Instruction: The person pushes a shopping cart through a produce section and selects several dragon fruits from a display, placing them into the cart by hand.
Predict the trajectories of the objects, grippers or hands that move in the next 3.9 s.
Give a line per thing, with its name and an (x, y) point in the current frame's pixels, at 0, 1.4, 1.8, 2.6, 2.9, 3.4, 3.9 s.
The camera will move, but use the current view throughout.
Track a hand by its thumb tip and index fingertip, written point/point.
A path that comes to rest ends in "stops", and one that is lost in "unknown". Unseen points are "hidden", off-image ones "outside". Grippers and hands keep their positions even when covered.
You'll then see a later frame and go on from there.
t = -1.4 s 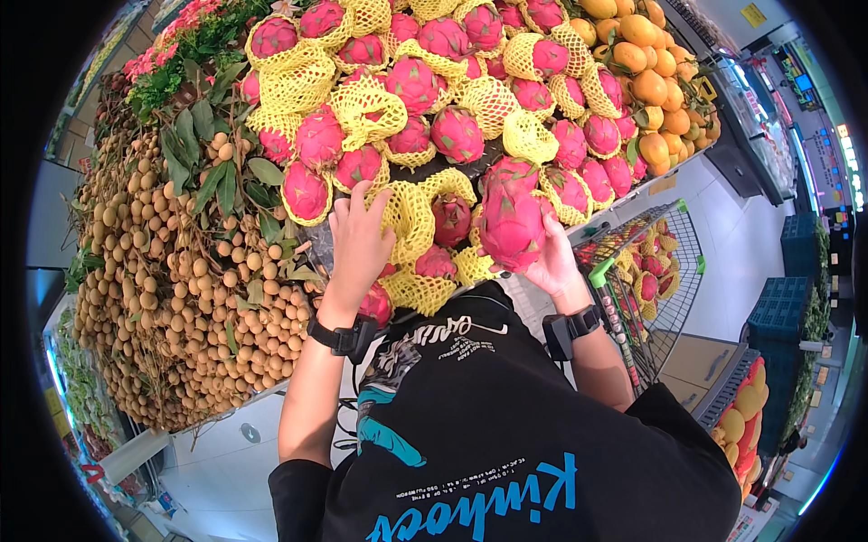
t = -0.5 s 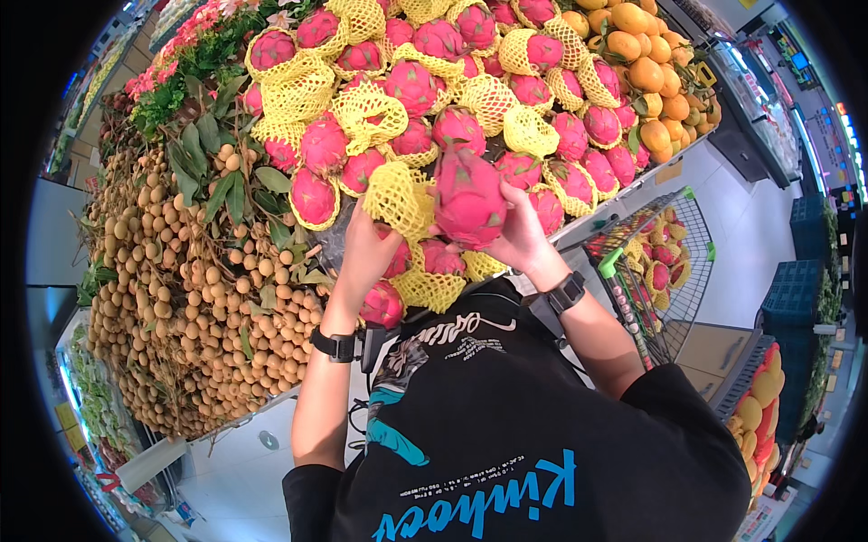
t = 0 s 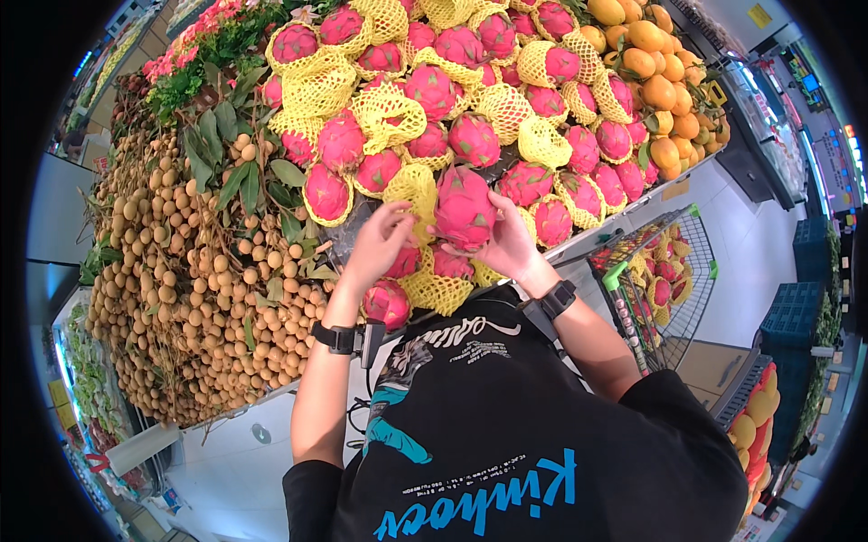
pink dragon fruit: (464, 209) (498, 201) (486, 208) (494, 209) (495, 214) (536, 192) (516, 188)
yellow foam net sleeve: (412, 199) (442, 207) (427, 210) (433, 222) (433, 212) (435, 207) (439, 231)
left hand: (409, 222)/(410, 207) (421, 225)/(418, 192) (397, 203)/(398, 183) (409, 225)/(398, 196) (417, 213)/(404, 172) (431, 244)/(430, 212) (427, 224)/(406, 205)
right hand: (494, 191)/(453, 188) (526, 188)/(498, 178) (513, 196)/(479, 186) (522, 196)/(484, 187) (521, 223)/(494, 177) (568, 181)/(527, 169) (548, 192)/(520, 170)

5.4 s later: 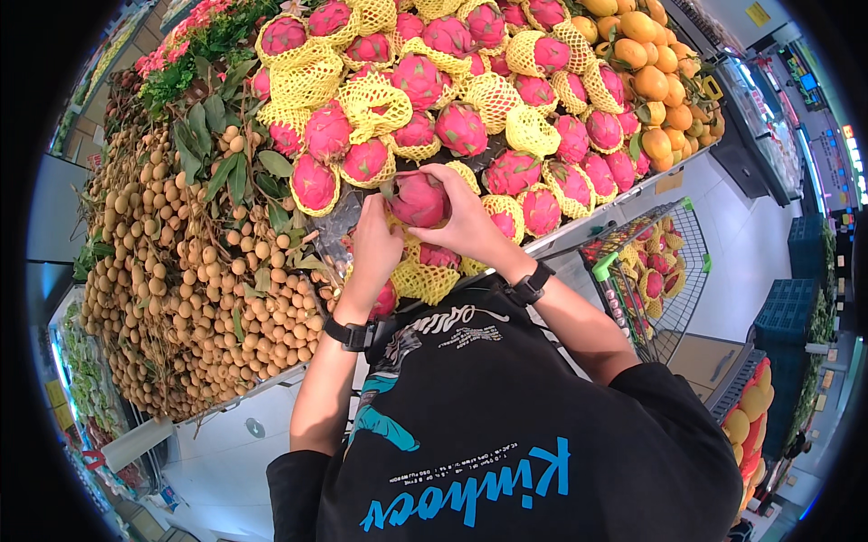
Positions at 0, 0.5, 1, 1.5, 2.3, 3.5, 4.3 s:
pink dragon fruit: (418, 199) (415, 219) (416, 186) (385, 224) (519, 216) (550, 220) (548, 223)
yellow foam net sleeve: (404, 233) (401, 219) (390, 193) (374, 229) (525, 216) (555, 220) (553, 223)
pink dragon fruit: (387, 246) (387, 246) (387, 246) (387, 246) (385, 247) (469, 176) (469, 176)
yellow foam net sleeve: (431, 282) (431, 282) (431, 282) (431, 282) (431, 282) (431, 282) (399, 201)
yellow foam net sleeve: (406, 275) (406, 275) (406, 275) (406, 275) (406, 275) (405, 247) (351, 182)
left hand: (393, 222)/(388, 197) (383, 231)/(392, 196) (381, 220)/(365, 185) (361, 252)/(349, 218) (379, 270)/(387, 224) (403, 289)/(408, 241) (337, 193)/(330, 183)
right hand: (413, 228)/(424, 166) (427, 244)/(414, 191) (402, 213)/(417, 161) (382, 243)/(382, 195) (535, 220)/(535, 200) (571, 226)/(564, 210) (572, 228)/(564, 211)

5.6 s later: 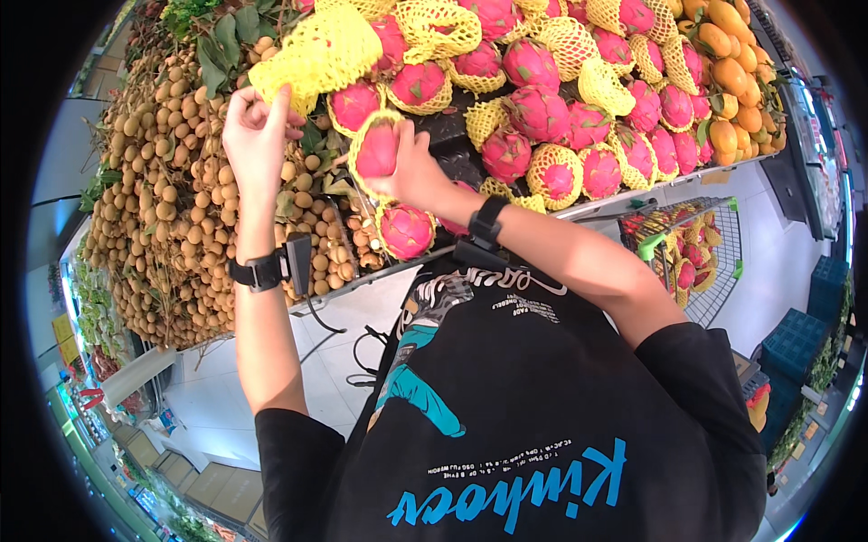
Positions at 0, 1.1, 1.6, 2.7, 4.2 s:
pink dragon fruit: (378, 152) (373, 168) (370, 172) (388, 169) (388, 169)
yellow foam net sleeve: (370, 152) (362, 179) (358, 186) (397, 176) (397, 176)
pink dragon fruit: (458, 203) (458, 203) (458, 203) (458, 203) (496, 203)
yellow foam net sleeve: (339, 45) (363, 131) (357, 128) (396, 128) (542, 58)
yellow foam net sleeve: (289, 76) (309, 115) (302, 127) (321, 111) (496, 143)
left hand: (290, 92)/(280, 100) (320, 167)/(321, 138) (320, 162)/(312, 142) (353, 168)/(340, 136) (468, 215)/(508, 180)
right hand: (367, 188)/(397, 130) (369, 191)/(380, 132) (369, 197)/(377, 139) (403, 172)/(410, 97) (548, 191)/(544, 172)

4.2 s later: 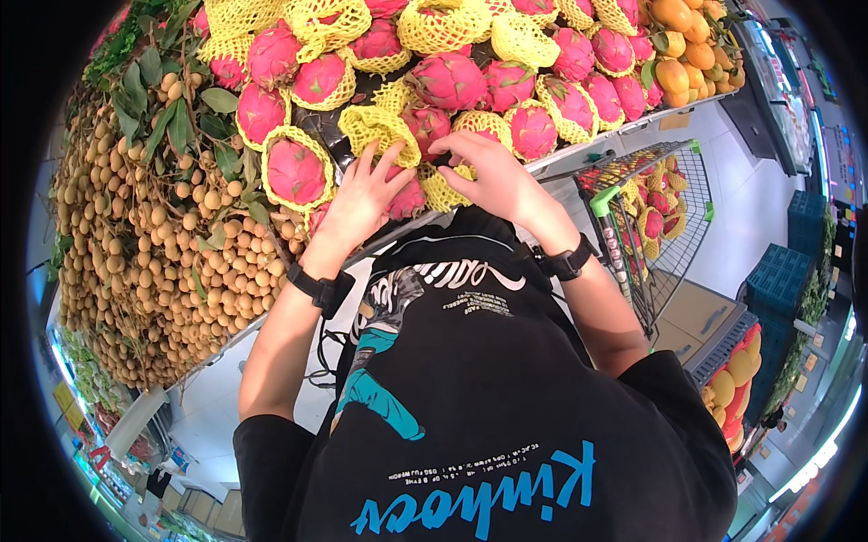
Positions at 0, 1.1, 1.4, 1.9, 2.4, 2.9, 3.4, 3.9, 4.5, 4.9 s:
pink dragon fruit: (401, 194) (341, 314) (381, 336) (420, 258) (293, 245) (310, 235) (438, 137) (572, 146) (471, 183) (438, 200)
yellow foam net sleeve: (378, 133) (388, 178) (393, 201) (459, 175) (337, 172) (300, 192) (352, 172) (397, 195) (392, 205) (387, 191)
left hand: (378, 211)/(411, 166) (306, 344)/(313, 292) (341, 357)/(339, 301) (351, 272)/(363, 201) (276, 216)/(313, 176) (279, 209)/(292, 181) (329, 187)/(325, 165) (369, 218)/(364, 170) (397, 223)/(373, 175) (378, 227)/(363, 168)
right hand: (447, 171)/(439, 151) (392, 219)/(376, 179) (405, 203)/(385, 172) (513, 183)/(479, 132) (363, 221)/(384, 146) (361, 208)/(375, 150) (484, 142)/(442, 114) (554, 110)/(459, 136) (427, 218)/(436, 135) (418, 226)/(423, 153)

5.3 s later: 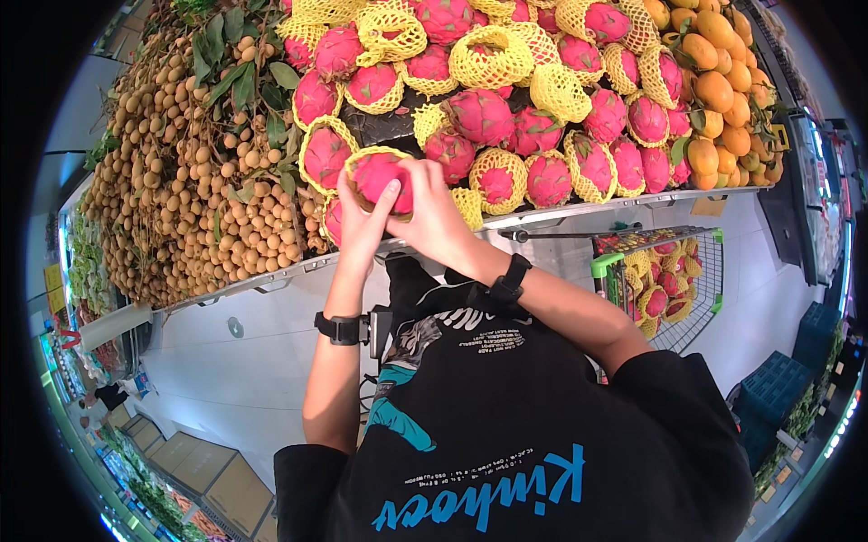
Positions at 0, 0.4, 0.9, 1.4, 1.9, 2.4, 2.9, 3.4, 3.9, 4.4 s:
pink dragon fruit: (479, 117) (479, 117) (479, 117) (479, 117) (479, 117) (479, 117) (479, 117) (467, 93) (350, 151) (474, 158)
pink dragon fruit: (381, 182) (356, 189) (370, 202) (319, 241) (413, 173) (409, 161) (405, 180) stops
yellow foam net sleeve: (372, 176) (366, 173) (372, 200) (319, 245) (422, 170) (414, 157) (437, 182) stops
yellow foam net sleeve: (465, 207) (465, 207) (465, 207) (437, 200) (540, 131) (569, 144) (587, 32) (569, 71) (484, 111) (484, 111)
left hand: (392, 182)/(351, 167) (328, 178)/(348, 162) (333, 194)/(361, 175) (291, 248)/(311, 218) (431, 195)/(403, 138) (429, 172)/(399, 133) (483, 151)/(478, 103) (490, 116)/(492, 63) (319, 134)/(372, 125) (506, 196)/(502, 92)
right hand: (385, 219)/(407, 162) (399, 244)/(385, 194) (391, 242)/(390, 204) (454, 218)/(451, 190) (572, 144)/(574, 141) (602, 156)/(595, 150) (619, 52)/(620, 48) (610, 96)/(620, 83) (538, 148)/(552, 126) (566, 146)/(526, 153)

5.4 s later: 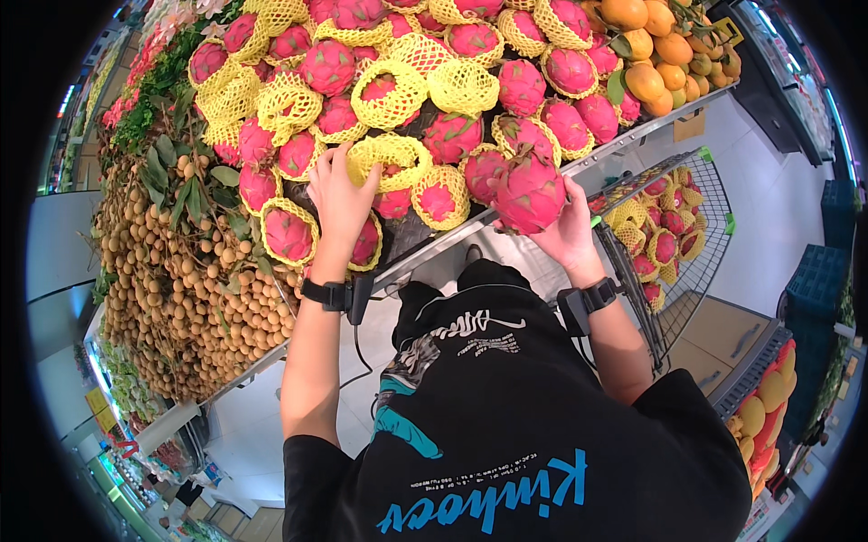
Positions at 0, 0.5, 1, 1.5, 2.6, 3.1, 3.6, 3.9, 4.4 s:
pink dragon fruit: (529, 192) (527, 190) (500, 174) (480, 159) (486, 158) (528, 169) (395, 142) (401, 153) (408, 155)
yellow foam net sleeve: (389, 161) (389, 159) (393, 160) (388, 178) (275, 213) (353, 202) (384, 187) (384, 203) (389, 198)
left hand: (372, 165)/(348, 145) (362, 154)/(344, 139) (367, 162)/(353, 151) (366, 180)/(342, 164) (289, 224)/(271, 218) (369, 233)/(349, 212) (363, 185)/(345, 187) (374, 208)/(344, 191) (367, 196)/(348, 182)
right hand: (565, 174)/(518, 162) (563, 175)/(513, 167) (535, 154)/(478, 154) (481, 174)/(454, 147) (466, 184)/(448, 161) (513, 188)/(499, 164) (358, 188)/(369, 138) (365, 193)/(380, 156) (378, 185)/(389, 148)

